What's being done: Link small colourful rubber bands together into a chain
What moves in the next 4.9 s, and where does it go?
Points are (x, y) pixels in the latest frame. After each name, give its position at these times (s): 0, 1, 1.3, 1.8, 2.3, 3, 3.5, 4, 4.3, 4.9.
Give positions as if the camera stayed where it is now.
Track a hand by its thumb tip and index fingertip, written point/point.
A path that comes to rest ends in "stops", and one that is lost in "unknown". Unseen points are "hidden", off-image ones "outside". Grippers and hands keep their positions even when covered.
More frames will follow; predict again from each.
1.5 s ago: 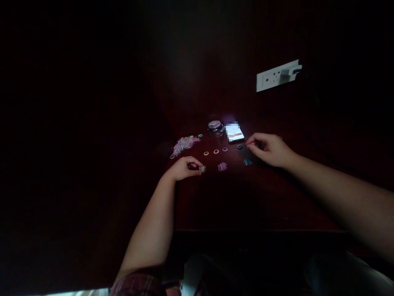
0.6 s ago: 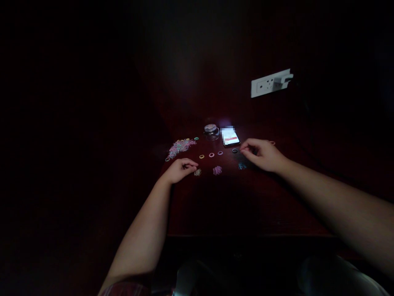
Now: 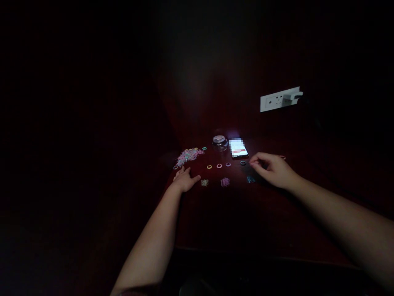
small pale green rubber band: hidden hidden hidden (186, 164) (188, 165) (184, 164) (242, 160) (247, 162) stops
left hand: (200, 176)/(189, 167) (187, 164)/(185, 162) (186, 165)/(185, 163) (186, 164)/(187, 164) (188, 165)/(187, 166) (183, 164)/(183, 163) (237, 161)/(239, 160) (245, 165)/(246, 163) stops

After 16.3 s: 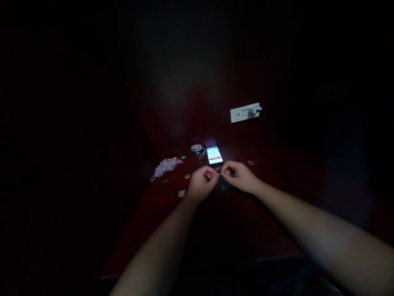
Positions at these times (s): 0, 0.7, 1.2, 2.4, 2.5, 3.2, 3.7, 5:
small pale green rubber band: (220, 174) (218, 180) (180, 207) (179, 186) (178, 187) (210, 196) (211, 195) (178, 190)
left hand: (217, 175)/(216, 176) (215, 183)/(215, 184) (179, 210)/(178, 211) (179, 190)/(176, 191) (179, 189)/(176, 191) (209, 198)/(207, 198) (211, 200)/(210, 194) (176, 190)/(177, 189)
right hand: (223, 176)/(223, 176) (220, 178)/(221, 179) (220, 181)/(221, 181) (219, 183)/(221, 184) (219, 183)/(221, 184) (212, 198)/(213, 197) (215, 197)/(216, 196) (220, 190)/(221, 190)

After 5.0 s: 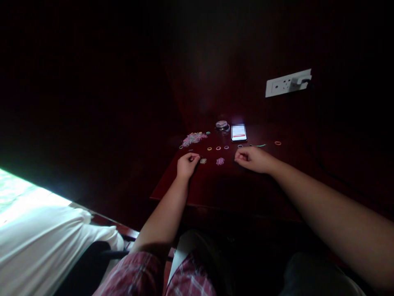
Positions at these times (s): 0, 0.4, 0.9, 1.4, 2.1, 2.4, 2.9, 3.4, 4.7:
small teal rubber band: (191, 150) (191, 150) (190, 150) (189, 148) (241, 135) (239, 142) (238, 145) stops
left hand: (199, 157)/(199, 157) (201, 161)/(201, 159) (188, 155)/(190, 151) (190, 149)/(190, 151) (236, 139)/(238, 140) (237, 147)/(239, 144) (237, 148)/(239, 146) stops
right hand: (236, 162)/(237, 163) (236, 161)/(238, 162) (238, 153)/(241, 155) (258, 134)/(260, 141) (243, 143)/(244, 138) (239, 147)/(240, 144) (239, 147)/(241, 149) (241, 149)/(243, 149) (243, 148)/(243, 148)

